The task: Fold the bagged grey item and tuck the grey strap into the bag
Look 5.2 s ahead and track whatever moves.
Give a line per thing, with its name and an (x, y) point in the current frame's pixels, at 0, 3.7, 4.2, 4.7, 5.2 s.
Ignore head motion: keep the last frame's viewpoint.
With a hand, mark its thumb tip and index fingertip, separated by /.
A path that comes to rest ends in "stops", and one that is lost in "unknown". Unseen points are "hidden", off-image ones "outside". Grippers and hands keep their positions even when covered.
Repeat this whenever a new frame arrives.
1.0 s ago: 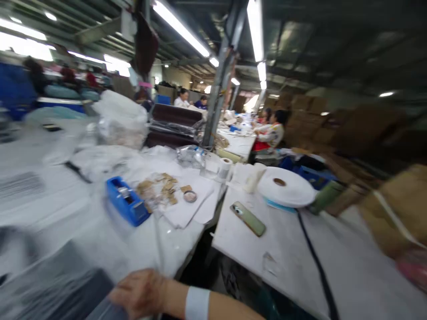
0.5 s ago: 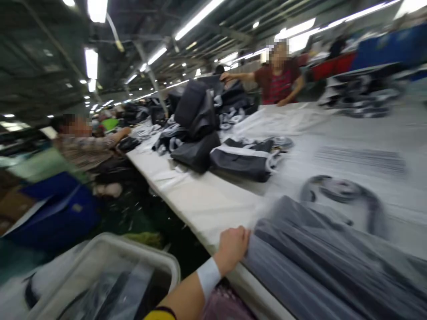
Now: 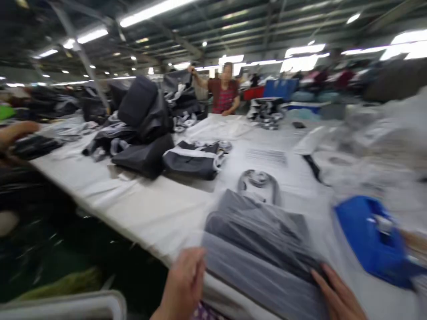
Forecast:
grey item in clear plastic bag: (260, 253) (266, 245) (260, 250) (260, 250) (261, 244)
left hand: (200, 259)/(204, 250) (289, 319)/(318, 315) outside/(308, 298) outside/(302, 288) (273, 312)/(286, 277)
right hand: (332, 298)/(320, 275) outside (343, 316)/outside (322, 292)/(332, 283) (287, 298)/(277, 267)

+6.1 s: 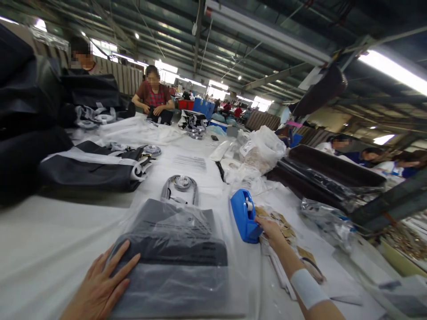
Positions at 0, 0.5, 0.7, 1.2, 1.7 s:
grey item in clear plastic bag: (173, 260) (173, 260) (173, 260) (161, 257) (156, 253)
left hand: (124, 278)/(136, 257) (124, 277)/(136, 257) (123, 275)/(136, 254) (115, 276)/(129, 252) (119, 274)/(129, 248)
right hand: (254, 213)/(255, 220) (262, 243)/(263, 258) (242, 248)/(243, 254) (131, 277)/(128, 286) (125, 262)/(127, 260)

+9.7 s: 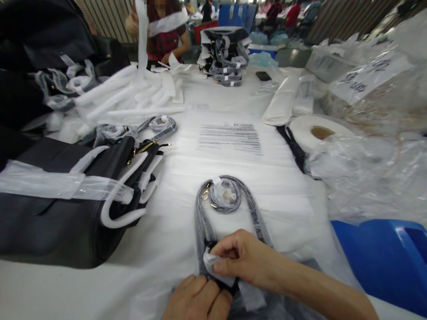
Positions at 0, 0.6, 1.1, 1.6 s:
grey item in clear plastic bag: (260, 302) (235, 305) (238, 303) (236, 313)
right hand: (213, 274)/(214, 273) (236, 285)/(236, 298) (217, 245)/(219, 228) (221, 281)/(223, 285)

